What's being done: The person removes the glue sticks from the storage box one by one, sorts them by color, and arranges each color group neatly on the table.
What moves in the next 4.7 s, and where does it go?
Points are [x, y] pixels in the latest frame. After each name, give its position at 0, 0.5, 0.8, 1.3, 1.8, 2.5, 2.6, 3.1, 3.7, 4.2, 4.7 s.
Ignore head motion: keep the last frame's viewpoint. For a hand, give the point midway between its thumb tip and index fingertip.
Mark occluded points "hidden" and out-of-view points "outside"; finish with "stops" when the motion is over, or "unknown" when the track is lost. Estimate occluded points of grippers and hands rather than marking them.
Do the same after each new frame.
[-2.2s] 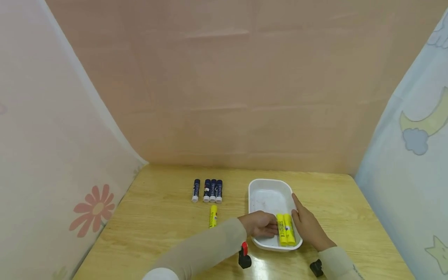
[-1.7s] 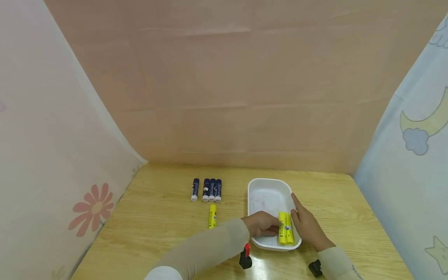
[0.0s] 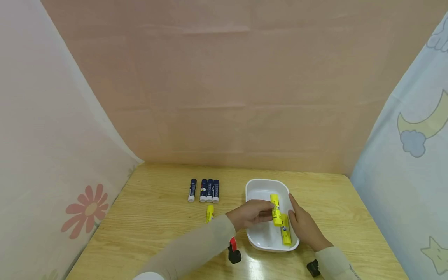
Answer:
yellow glue stick: [276, 210] [255, 209] [241, 209] [210, 213] [194, 217] [198, 220] [198, 219] [201, 220] stops
left hand: [280, 209] [259, 207] [244, 207] [213, 209] [196, 215] [198, 217] [200, 217] stops

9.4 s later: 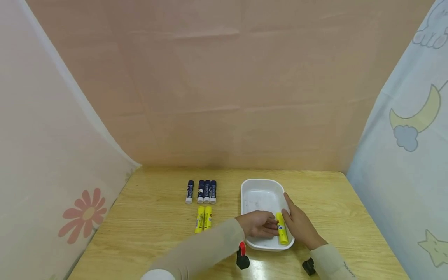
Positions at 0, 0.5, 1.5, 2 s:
yellow glue stick: [281, 229] [282, 228] [280, 224] [269, 204]
left hand: [282, 224] [285, 229] [286, 225] [272, 204]

